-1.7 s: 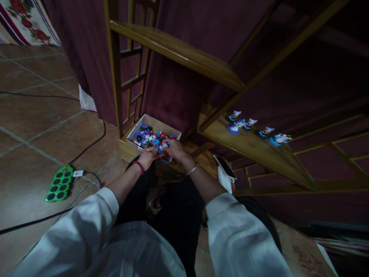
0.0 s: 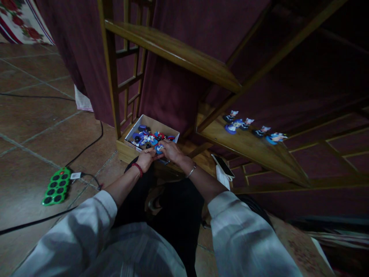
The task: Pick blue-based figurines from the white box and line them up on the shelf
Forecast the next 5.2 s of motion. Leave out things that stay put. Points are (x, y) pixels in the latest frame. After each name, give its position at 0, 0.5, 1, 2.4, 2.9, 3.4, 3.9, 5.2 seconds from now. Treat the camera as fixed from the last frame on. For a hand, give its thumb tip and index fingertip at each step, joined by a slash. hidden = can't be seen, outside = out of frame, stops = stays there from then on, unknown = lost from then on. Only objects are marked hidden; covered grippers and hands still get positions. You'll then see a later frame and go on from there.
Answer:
purple-haired figurine: (161, 148) (161, 146) (161, 144) (161, 145) (162, 147) (169, 149) (177, 152) (201, 162)
round blue figurine base: (158, 151) (158, 150) (157, 148) (157, 148) (159, 152) (165, 152) (174, 157) (198, 169)
left hand: (159, 150)/(158, 151) (159, 150)/(159, 149) (157, 148)/(157, 148) (158, 150)/(157, 144) (160, 150)/(159, 146) (168, 155)/(167, 148) (177, 157)/(175, 153) (202, 168)/(199, 163)
right hand: (161, 149)/(157, 146) (161, 148)/(158, 145) (159, 148)/(158, 142) (161, 149)/(159, 143) (162, 150)/(160, 144) (169, 153)/(167, 147) (177, 157)/(175, 150) (199, 167)/(197, 160)

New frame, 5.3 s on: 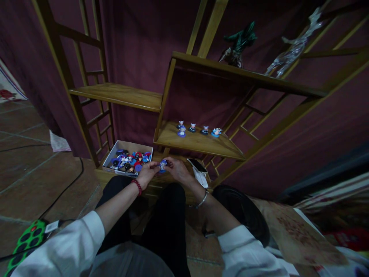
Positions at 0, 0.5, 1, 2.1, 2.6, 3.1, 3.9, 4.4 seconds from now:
purple-haired figurine: (164, 163) (169, 162) (182, 157) (199, 143) (200, 137) (198, 135) (195, 133) (194, 132)
round blue figurine base: (163, 170) (169, 169) (181, 164) (196, 149) (197, 142) (196, 139) (193, 136) (192, 136)
left hand: (163, 167)/(162, 165) (169, 165)/(169, 163) (182, 162)/(181, 159) (197, 151)/(198, 145) (186, 143)/(189, 141) (191, 143)/(189, 135) (192, 140)/(190, 135) (187, 138)/(189, 135)
right hand: (164, 168)/(161, 164) (170, 166)/(168, 161) (181, 162)/(181, 156) (198, 147)/(197, 143) (198, 140)/(198, 137) (197, 137)/(197, 135) (195, 135)/(195, 133) (194, 135)/(194, 133)

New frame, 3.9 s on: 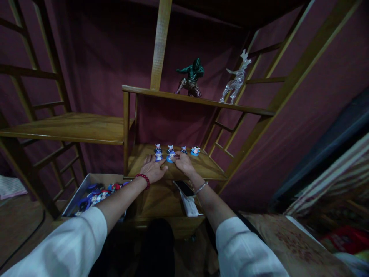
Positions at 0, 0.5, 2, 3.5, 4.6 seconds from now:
round blue figurine base: (170, 160) (169, 160) (167, 160) (163, 161) (162, 160)
purple and white figurine with purple base: (159, 156) (158, 155) (152, 155) (149, 154) (148, 155)
left hand: (167, 167)/(166, 160) (162, 164)/(164, 160) (155, 163)/(159, 160) (151, 162)/(155, 160) (144, 165)/(147, 161)
right hand: (171, 158)/(171, 155) (171, 158)/(171, 156) (167, 160)/(168, 156) (161, 163)/(163, 158) (163, 162)/(163, 157)

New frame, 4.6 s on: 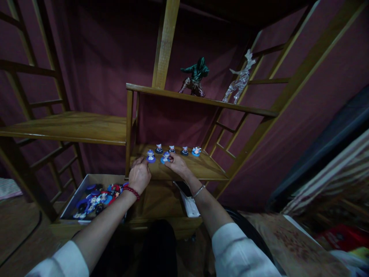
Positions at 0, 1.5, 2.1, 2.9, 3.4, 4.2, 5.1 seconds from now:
purple-haired figurine: (166, 156) (160, 165) (145, 177) (134, 185) (134, 186) (122, 194) (122, 193)
round blue figurine base: (164, 161) (157, 173) (138, 187) hidden hidden hidden hidden
left hand: (145, 166)/(149, 162) (158, 176)/(160, 166) (140, 190)/(143, 175) (132, 198)/(135, 183) (129, 195)/(134, 184) (112, 202)/(117, 199) (86, 205)/(87, 201)
right hand: (165, 163)/(164, 158) (158, 171)/(160, 170) (139, 183)/(143, 181) (130, 191)/(131, 187) (130, 190)/(131, 188) (119, 198)/(118, 196) (118, 198)/(118, 195)

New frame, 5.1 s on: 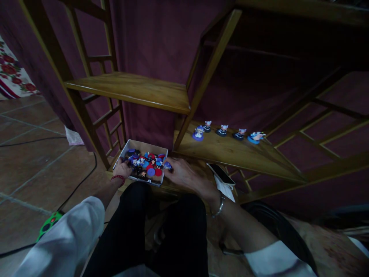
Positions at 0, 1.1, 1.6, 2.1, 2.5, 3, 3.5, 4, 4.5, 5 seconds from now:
purple-haired figurine: (168, 165) (167, 165) (169, 165) (167, 165) (171, 165) (173, 168) (173, 171) (173, 173) (173, 173) (172, 177)
round purple figurine base: hidden hidden (161, 166) (160, 171) (162, 174) (159, 180) (158, 183) (159, 184) stops
left hand: (131, 166)/(131, 162) (138, 158)/(139, 156) (160, 166)/(161, 164) (160, 170)/(160, 165) (162, 176)/(163, 168) (160, 182)/(160, 167) (159, 184)/(159, 168) (160, 186)/(159, 169) (164, 186)/(162, 172) (165, 191)/(163, 180)
right hand: (165, 169)/(163, 167) (165, 168)/(163, 166) (165, 168)/(163, 164) (163, 170)/(161, 164) (166, 170)/(165, 163) (167, 174)/(166, 166) (168, 178)/(165, 168) (167, 179)/(166, 169) (169, 178)/(167, 169) (167, 183)/(165, 175)

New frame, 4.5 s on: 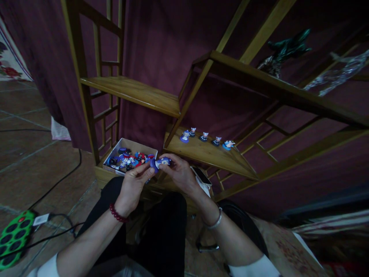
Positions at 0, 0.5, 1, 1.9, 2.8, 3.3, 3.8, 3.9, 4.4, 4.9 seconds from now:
left hand: (156, 170)/(155, 161) (157, 173)/(156, 167) (158, 172)/(158, 168) (147, 165)/(149, 159) (147, 164)/(150, 161) (147, 166)/(150, 158) (151, 166)/(153, 157) stops
right hand: (160, 165)/(159, 159) (159, 168)/(157, 163) (160, 169)/(157, 164) (155, 161)/(153, 153) (154, 163)/(153, 157) (156, 163)/(155, 155) (159, 164)/(158, 157) (159, 165)/(158, 157) (160, 166)/(158, 158) (160, 168)/(157, 161)

